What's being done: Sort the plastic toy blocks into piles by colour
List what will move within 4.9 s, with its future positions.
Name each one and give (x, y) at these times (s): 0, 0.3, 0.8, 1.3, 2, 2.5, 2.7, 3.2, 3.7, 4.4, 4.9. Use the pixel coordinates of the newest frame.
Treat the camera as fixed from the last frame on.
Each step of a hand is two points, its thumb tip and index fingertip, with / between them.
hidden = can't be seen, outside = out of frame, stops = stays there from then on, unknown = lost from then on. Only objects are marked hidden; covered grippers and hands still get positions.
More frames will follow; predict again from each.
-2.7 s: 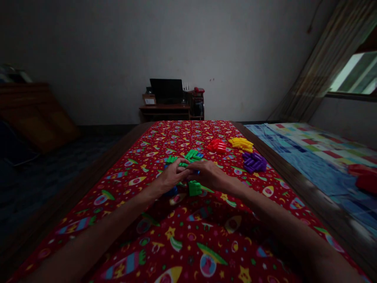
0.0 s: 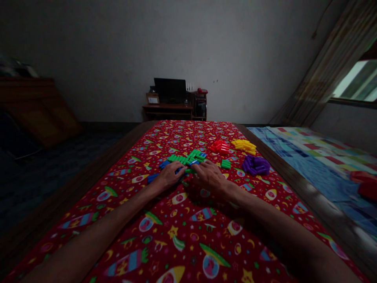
green toy block: (190, 171) (220, 161) hidden hidden hidden hidden hidden hidden hidden hidden hidden
green toy block: (199, 159) (199, 159) (199, 159) (219, 160) hidden hidden hidden hidden hidden hidden hidden
green toy block: (194, 154) (194, 154) (194, 154) (194, 154) (194, 154) (193, 153) (190, 160) (215, 158) (215, 160) stops
left hand: (186, 168)/(185, 172) (187, 170)/(186, 172) (186, 170)/(187, 172) (187, 171)/(187, 172) (186, 171)/(186, 172) (182, 163)/(180, 155) (185, 166)/(185, 164) (187, 170)/(183, 172) (184, 166)/(182, 174) (184, 165)/(186, 174) (178, 161)/(183, 161)
right hand: (195, 175)/(193, 171) (219, 158)/(221, 162) (202, 164)/(198, 161) (218, 155)/(218, 157) (199, 153)/(196, 151) (194, 157)/(189, 150) (189, 166)/(183, 157) (216, 160)/(210, 158) (201, 157)/(200, 159) (231, 152)/(231, 157) (227, 147)/(228, 151)

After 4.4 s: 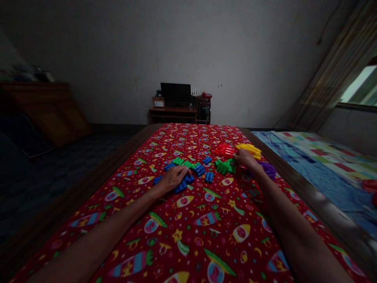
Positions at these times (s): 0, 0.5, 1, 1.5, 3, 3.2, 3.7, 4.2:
green toy block: (187, 164) (187, 164) (188, 164) (206, 156) (224, 160) (222, 161) hidden hidden
green toy block: (178, 161) hidden hidden hidden (179, 162) (179, 162) (198, 157) (235, 162)
left hand: (189, 168)/(190, 177) (183, 164)/(188, 164) (190, 169)/(191, 161) (193, 166)/(192, 162) (179, 161)/(181, 158) (179, 163)/(180, 160) (197, 163)/(197, 151) (192, 170)/(202, 162)
right hand: (236, 156)/(235, 161) (232, 151)/(232, 155) (206, 161)/(207, 165) (206, 157)/(205, 159) (223, 156)/(228, 162) (225, 160)/(226, 161) (203, 159)/(201, 160) (238, 164)/(235, 167)

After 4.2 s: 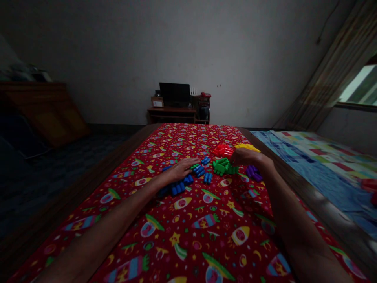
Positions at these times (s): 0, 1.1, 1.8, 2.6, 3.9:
green toy block: (194, 167) (235, 155) (231, 165) hidden hidden
green toy block: (176, 181) (176, 181) (179, 173) (192, 162) hidden
left hand: (191, 171)/(200, 162) (180, 177)/(184, 173) (175, 175)/(174, 177) (189, 165)/(190, 163) (177, 158)/(179, 158)
right hand: (237, 165)/(235, 167) (236, 154)/(237, 154) (228, 157)/(233, 156) (229, 179)/(225, 160) (235, 163)/(236, 169)

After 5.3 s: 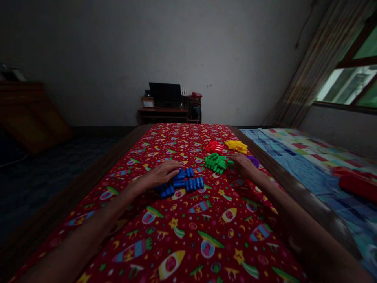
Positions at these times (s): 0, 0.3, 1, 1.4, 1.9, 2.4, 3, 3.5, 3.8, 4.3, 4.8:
blue toy block: (199, 182) (199, 182) (199, 182) (194, 186) (244, 179) (247, 181) (247, 181) (247, 181) (247, 181) hidden hidden
blue toy block: (190, 185) (190, 185) (190, 185) (190, 185) (190, 185) (183, 187) (243, 182) (242, 180) (242, 180) hidden hidden
blue toy block: (189, 172) (189, 172) (189, 172) (189, 172) (189, 172) (189, 172) (189, 172) (189, 175) (197, 176) (236, 178) (239, 180)
left hand: (179, 172)/(183, 169) (166, 173)/(170, 174) stops
right hand: (229, 165)/(223, 161) (232, 165)/(228, 163) (216, 157)/(215, 161) (197, 194)/(186, 183) (244, 185)/(238, 176) (184, 200)/(177, 190) (241, 185)/(239, 182) (189, 182)/(184, 176) (198, 180)/(191, 172) (232, 184)/(231, 183) (176, 189)/(170, 178)

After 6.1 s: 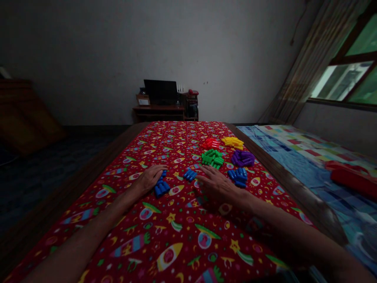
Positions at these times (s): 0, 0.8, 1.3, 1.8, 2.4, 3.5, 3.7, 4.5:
blue toy block: (190, 175) (225, 174) (230, 175) (232, 174) hidden hidden hidden hidden
blue toy block: (162, 188) (162, 188) (162, 188) (162, 188) (167, 197) (193, 196) (199, 187) (233, 185)
blue toy block: (163, 173) (163, 173) (163, 173) (164, 177) (233, 164) (241, 173) hidden hidden
blue toy block: hidden hidden hidden hidden (179, 180) (184, 186) (184, 184) (182, 180)
blue toy block: hidden hidden hidden hidden hidden hidden (180, 188) (199, 196)
left hand: (163, 171)/(167, 171) (162, 171)/(167, 171) (163, 171)/(168, 171) (171, 173)/(172, 165) (167, 204)/(179, 183) (182, 191)/(188, 177) (181, 190)/(187, 174) (193, 195)/(195, 190)
right hand: (202, 185)/(196, 178) (221, 177)/(212, 174) (223, 180)/(218, 177) (172, 189)/(168, 172) (229, 165)/(230, 161) (191, 206)/(188, 181) (198, 195)/(191, 181) (204, 195)/(196, 186)

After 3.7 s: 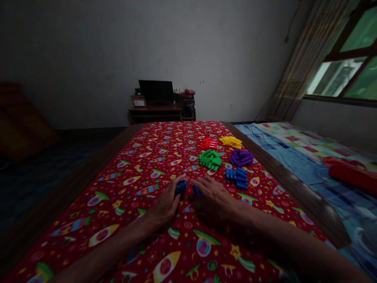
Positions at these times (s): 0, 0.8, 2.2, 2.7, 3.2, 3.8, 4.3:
blue toy block: (196, 191) (232, 187) hidden hidden hidden hidden hidden
blue toy block: (181, 187) (179, 183) (226, 178) (223, 179) stops
blue toy block: (178, 191) (197, 199) (240, 173) stops
left hand: (179, 194)/(184, 177) (191, 199)/(193, 193) (229, 183)/(231, 165) (160, 162)/(161, 153) (127, 165)/(120, 160) stops
right hand: (196, 199)/(189, 184) (203, 199)/(194, 190) (240, 159)/(234, 158) (265, 148)/(257, 149) (268, 155)/(262, 156) stops

